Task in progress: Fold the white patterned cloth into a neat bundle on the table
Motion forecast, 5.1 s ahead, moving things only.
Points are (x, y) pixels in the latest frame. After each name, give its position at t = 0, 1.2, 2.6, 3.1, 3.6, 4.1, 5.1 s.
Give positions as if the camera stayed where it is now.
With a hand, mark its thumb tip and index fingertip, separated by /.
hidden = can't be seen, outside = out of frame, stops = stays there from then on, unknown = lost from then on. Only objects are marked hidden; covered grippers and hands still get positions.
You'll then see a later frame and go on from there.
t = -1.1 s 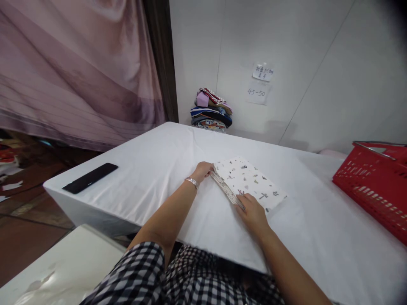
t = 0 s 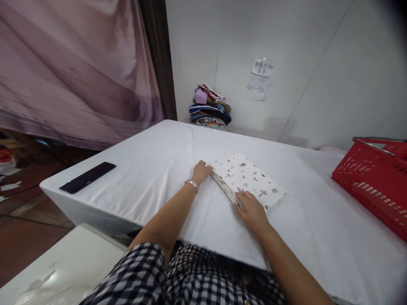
white patterned cloth: (245, 181) (252, 177) stops
left hand: (211, 168)/(206, 164) (220, 180)/(230, 175) (227, 180)/(230, 177) stops
right hand: (236, 204)/(234, 196) (253, 199)/(250, 191) (245, 189)/(243, 186) (243, 190)/(242, 185) (246, 191)/(242, 182) (243, 193)/(240, 185) (246, 189)/(244, 183)

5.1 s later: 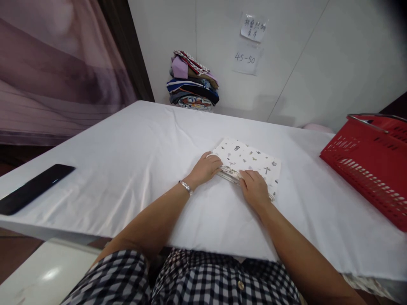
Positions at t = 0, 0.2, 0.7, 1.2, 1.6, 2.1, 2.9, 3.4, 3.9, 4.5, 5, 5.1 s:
left hand: (220, 169)/(222, 167) (219, 170)/(222, 168) (211, 166)/(216, 165) (209, 166)/(216, 164) (217, 172)/(224, 165) (233, 184)/(239, 175) (213, 163)/(209, 169) (211, 158)/(207, 161) (207, 158)/(208, 152) (214, 169)/(214, 166) stops
right hand: (241, 179)/(238, 173) (239, 181)/(236, 176) (240, 182)/(235, 177) (240, 182)/(235, 177) (240, 182)/(235, 177) (240, 183)/(235, 178) (266, 203)/(262, 193) (274, 195)/(271, 189) (266, 188)/(272, 177) (276, 182)/(275, 172) (237, 185)/(239, 173) (234, 180)/(235, 168)

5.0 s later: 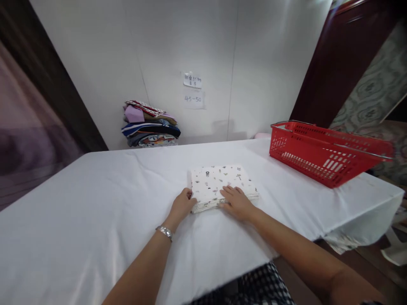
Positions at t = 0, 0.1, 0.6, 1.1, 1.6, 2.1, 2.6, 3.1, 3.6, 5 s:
left hand: (193, 200)/(192, 196) (193, 200)/(193, 196) (194, 202)/(193, 199) (194, 202)/(191, 190) (194, 201)/(198, 191) (194, 200)/(198, 192) (193, 199)/(198, 192) (208, 202)/(206, 193) (210, 205)/(211, 197) (213, 206)/(215, 198)
right hand: (220, 205)/(218, 193) (215, 201)/(213, 189) (188, 182)/(189, 175) (187, 182)/(188, 175) (209, 179)/(208, 172) (224, 176)/(222, 170) (239, 175)/(243, 173) (239, 168)/(243, 162) (199, 173)/(198, 165) (200, 186)/(198, 183)

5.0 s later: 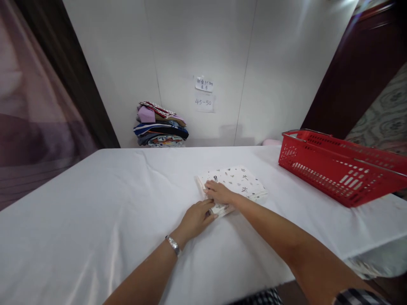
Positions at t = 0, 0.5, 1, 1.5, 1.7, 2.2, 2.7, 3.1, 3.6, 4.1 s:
left hand: (216, 215)/(219, 206) (215, 220)/(217, 206) (195, 209)/(202, 197) (208, 208)/(210, 199) (217, 205)/(219, 199) (224, 202)/(226, 201) (225, 201)/(226, 200) (224, 202)/(226, 201) (224, 200)/(226, 201) (223, 198)/(225, 200)
right hand: (204, 191)/(203, 187) (255, 184)/(256, 179) (257, 192)/(256, 188) (251, 199)/(247, 195) (244, 197)/(240, 197) (240, 201)/(235, 199) (240, 199)/(235, 200) (240, 201)/(235, 201) (240, 199)/(237, 203) (241, 196)/(239, 201)

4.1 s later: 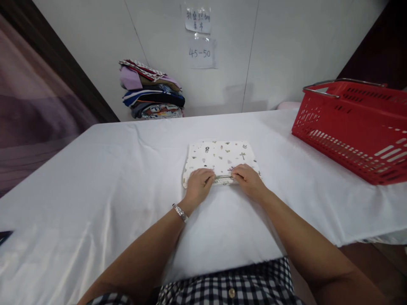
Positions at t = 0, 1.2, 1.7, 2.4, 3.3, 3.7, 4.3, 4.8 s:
left hand: (214, 176)/(217, 177) (216, 179)/(218, 180) (218, 182)/(218, 177) (218, 182)/(219, 177) (218, 183)/(221, 177) (217, 182)/(220, 177) (215, 182)/(221, 177) (200, 187)/(206, 181)
right hand: (234, 174)/(231, 179) (234, 182)/(229, 180) (234, 180)/(230, 180) (234, 183)/(227, 177) (235, 180)/(228, 178) (249, 181)/(245, 175) (256, 179)/(251, 175) (245, 182)/(238, 173)

